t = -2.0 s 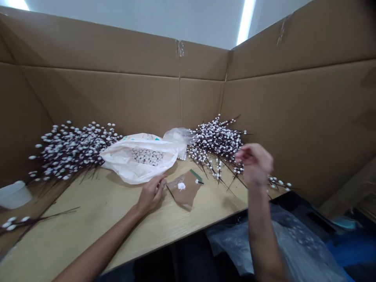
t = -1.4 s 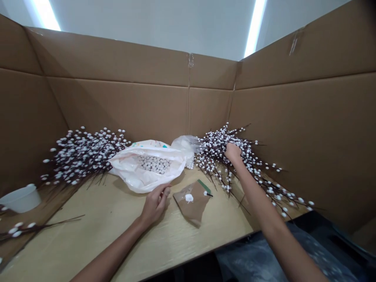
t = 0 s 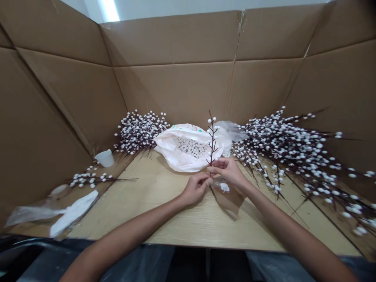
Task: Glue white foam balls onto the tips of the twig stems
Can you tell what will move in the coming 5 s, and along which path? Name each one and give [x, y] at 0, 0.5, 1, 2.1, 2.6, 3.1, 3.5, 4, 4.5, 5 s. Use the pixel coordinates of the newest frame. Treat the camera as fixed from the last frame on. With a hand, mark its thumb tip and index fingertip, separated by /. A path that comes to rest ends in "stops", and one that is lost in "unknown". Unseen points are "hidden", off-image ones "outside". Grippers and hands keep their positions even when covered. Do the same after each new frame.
right hand: [207, 170]/[210, 168] [238, 157]/[238, 159] [236, 161]/[236, 164] [234, 163]/[232, 163] [236, 166]/[232, 166] [235, 164]/[232, 162] [234, 164]/[232, 165] stops

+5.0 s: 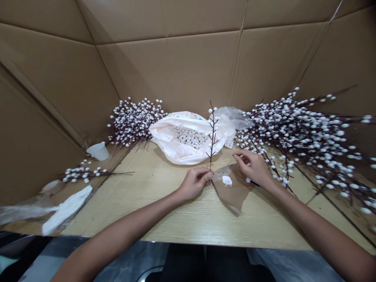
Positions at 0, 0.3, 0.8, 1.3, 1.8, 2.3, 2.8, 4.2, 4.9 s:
brown twig stem with white foam balls: [213, 136] [212, 136] [203, 134] [203, 133] [205, 134] [207, 135] [208, 136] stops

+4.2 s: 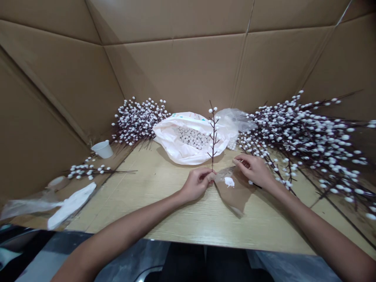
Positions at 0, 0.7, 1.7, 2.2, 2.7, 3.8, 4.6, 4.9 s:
right hand: [236, 161]/[234, 163] [236, 161]/[233, 165] [234, 159]/[238, 170] [235, 159]/[234, 168] [237, 157]/[235, 166] [260, 185]/[258, 183] [262, 185]/[259, 183] [264, 181]/[263, 182]

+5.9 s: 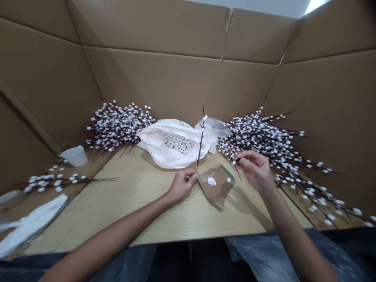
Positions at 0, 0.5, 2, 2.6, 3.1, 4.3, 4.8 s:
small black glue applicator stick: [237, 161] [202, 153] [211, 150] [229, 135] [222, 140] stops
right hand: [240, 161]/[239, 159] [208, 155]/[205, 155] [215, 152]/[213, 152] [229, 139]/[229, 137] [223, 140]/[223, 139] [221, 141]/[221, 141] [221, 142]/[221, 141]

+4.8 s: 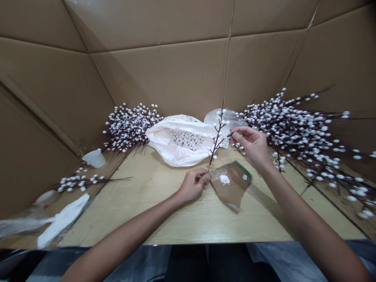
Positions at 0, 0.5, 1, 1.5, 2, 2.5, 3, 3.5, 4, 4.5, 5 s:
brown twig stem with white foam balls: [217, 136] [217, 136] [217, 136] [221, 137] [223, 137] [225, 137] [226, 136] [227, 135] [227, 134] [229, 137] [230, 139]
small black glue applicator stick: [231, 134] [233, 132] [235, 130] [262, 125] [251, 123] [244, 123] [247, 123] [248, 123] [261, 119] stops
right hand: [231, 134]/[233, 134] [234, 133]/[235, 132] [238, 130]/[239, 130] [269, 117]/[270, 117] [251, 127]/[253, 123] [248, 129]/[247, 124] [250, 127]/[249, 123] [251, 126]/[252, 123] [265, 119]/[267, 116] [269, 114]/[272, 114] [267, 115]/[270, 113]

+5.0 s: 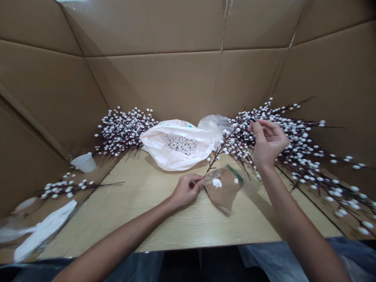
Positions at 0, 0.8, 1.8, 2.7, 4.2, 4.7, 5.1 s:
brown twig stem with white foam balls: [222, 144] [222, 144] [214, 143] [213, 139] [210, 140] [210, 139] [187, 117]
small black glue applicator stick: [250, 126] [247, 129] [242, 129] [245, 182] [238, 188] stops
left hand: [203, 181]/[208, 182] [200, 182]/[208, 181] [200, 179]/[206, 182] [204, 178]/[207, 178] [202, 179]/[207, 179] [203, 180]/[209, 180] [199, 165]/[203, 167]
right hand: [255, 123]/[257, 121] [250, 124]/[254, 123] [246, 127]/[248, 126] [248, 182]/[246, 182] unknown

